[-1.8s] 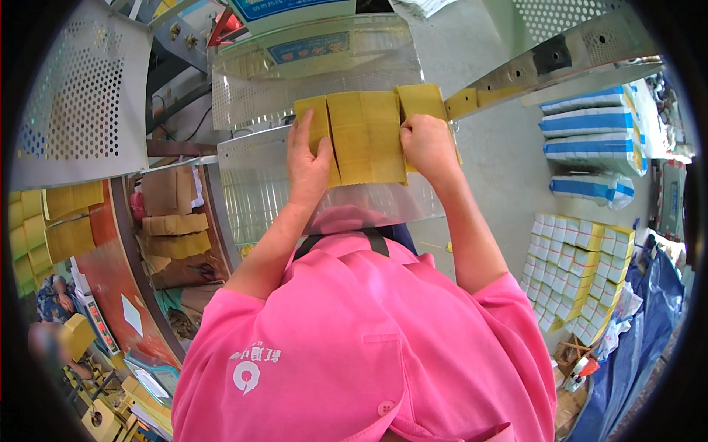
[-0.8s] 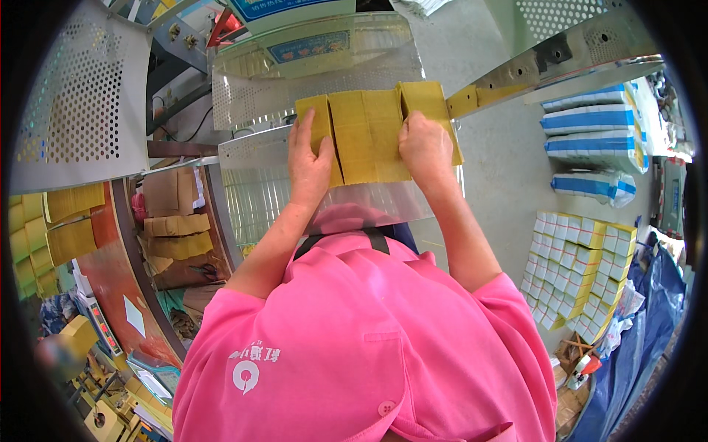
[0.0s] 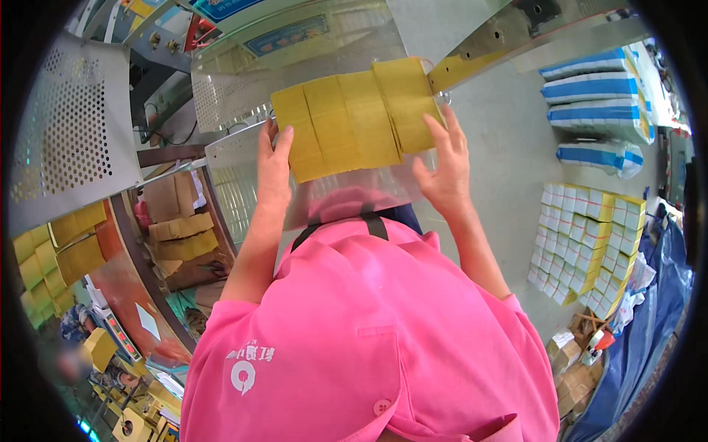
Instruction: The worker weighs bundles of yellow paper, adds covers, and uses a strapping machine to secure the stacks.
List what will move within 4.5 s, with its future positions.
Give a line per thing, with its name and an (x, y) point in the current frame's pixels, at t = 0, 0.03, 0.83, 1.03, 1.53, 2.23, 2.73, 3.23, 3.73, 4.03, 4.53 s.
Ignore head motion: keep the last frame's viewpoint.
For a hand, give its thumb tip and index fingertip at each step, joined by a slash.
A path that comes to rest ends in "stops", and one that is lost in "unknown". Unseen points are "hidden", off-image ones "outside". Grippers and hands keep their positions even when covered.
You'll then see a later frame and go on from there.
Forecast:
stack of yellow paper: (356, 119) (357, 120) (355, 114) (357, 115) (360, 118) (356, 116) (353, 151) (349, 126) (355, 114) stops
left hand: (288, 128)/(279, 118) (287, 128)/(278, 119) (309, 137)/(303, 127) (314, 137)/(305, 126) (288, 124)/(297, 123) (289, 115)/(311, 114) (272, 157)/(289, 137) (282, 164)/(291, 147) (296, 157)/(290, 143) (289, 152)/(289, 138) (278, 142)/(285, 127)
right hand: (423, 157)/(431, 117) (419, 160)/(425, 120) (404, 154)/(406, 122) (405, 154)/(405, 122) (443, 137)/(450, 115) (411, 124)/(412, 114) (406, 159)/(416, 120) (401, 153)/(412, 110) (411, 137)/(420, 105) (422, 148)/(446, 110) (394, 149)/(450, 117)

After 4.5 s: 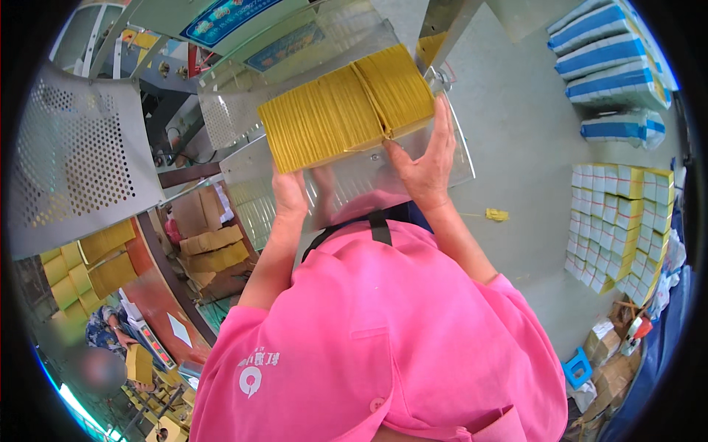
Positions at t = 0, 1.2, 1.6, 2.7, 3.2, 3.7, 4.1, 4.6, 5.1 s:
left hand: (282, 151)/(289, 136) (280, 149)/(290, 135) (282, 151)/(291, 138) (273, 141)/(261, 117) (328, 131)/(286, 95) (371, 130)/(319, 85) (363, 130)/(321, 84) (365, 128)/(319, 85) (242, 144)/(257, 132)
right hand: (391, 143)/(441, 101) (399, 133)/(430, 89) (392, 130)/(419, 85) (403, 131)/(416, 83) (401, 132)/(414, 84) (390, 133)/(403, 90) (401, 128)/(414, 86) (397, 137)/(408, 90) (453, 111)/(443, 93)

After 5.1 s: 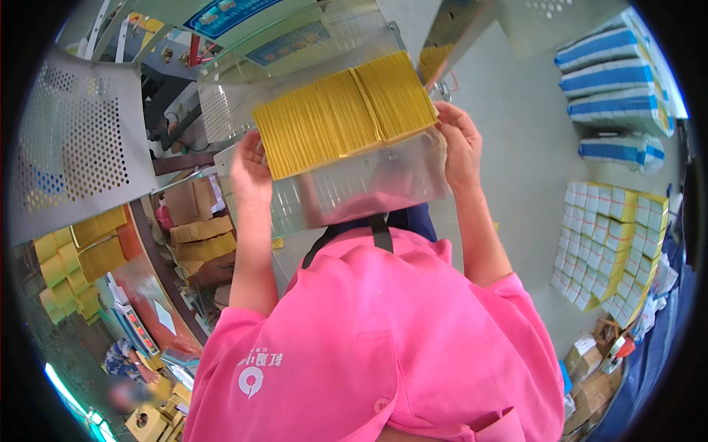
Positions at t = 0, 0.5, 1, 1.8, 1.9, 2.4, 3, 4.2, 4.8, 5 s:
stack of yellow paper: (345, 115) (339, 117) (342, 144) (353, 148) (355, 140) (345, 128) (351, 124) (340, 145) (344, 145) (332, 116)
left hand: (237, 143)/(253, 131) (268, 148)/(285, 138) (261, 156)/(287, 157) (334, 192)/(312, 172) (337, 192)/(322, 178) (328, 182)/(309, 162) (336, 179)/(318, 155) (255, 143)/(288, 152) (274, 153)/(299, 136) (256, 126)/(283, 108)
right hand: (447, 125)/(439, 106) (422, 134)/(412, 105) (412, 125)/(411, 112) (405, 155)/(409, 111) (410, 155)/(418, 113) (359, 157)/(361, 85) (307, 153)/(295, 89) (393, 118)/(400, 119) (404, 120)/(392, 105) (401, 96)/(387, 82)

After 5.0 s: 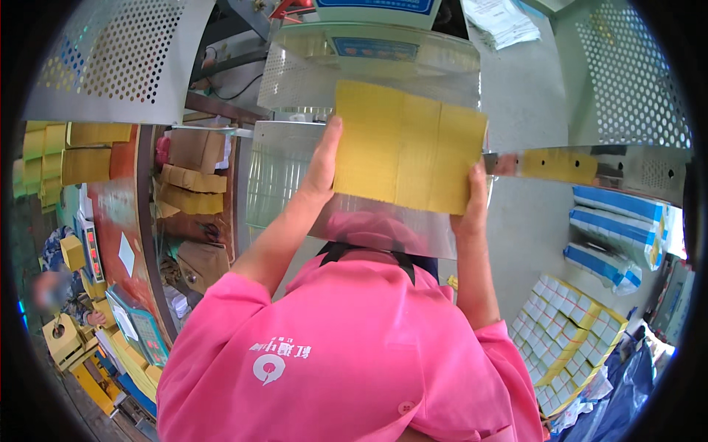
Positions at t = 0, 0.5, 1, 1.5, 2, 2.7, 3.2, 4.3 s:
stack of yellow paper: (407, 149) (399, 117) (410, 126) (415, 124) (413, 122) (372, 177) (374, 187) (369, 186)
left hand: (332, 119)/(361, 114) (339, 103)/(355, 96) (353, 120)/(364, 115) (363, 113)/(379, 111) (362, 114)/(372, 106) (324, 170)/(328, 161) (295, 156)/(297, 154) (312, 135)/(327, 137)
right hand: (476, 166)/(465, 143) (457, 132)/(455, 115) (468, 140)/(463, 123) (469, 139)/(461, 128) (456, 138)/(456, 124) (417, 205)/(428, 178) (431, 216)/(431, 213) (432, 204)/(430, 200)

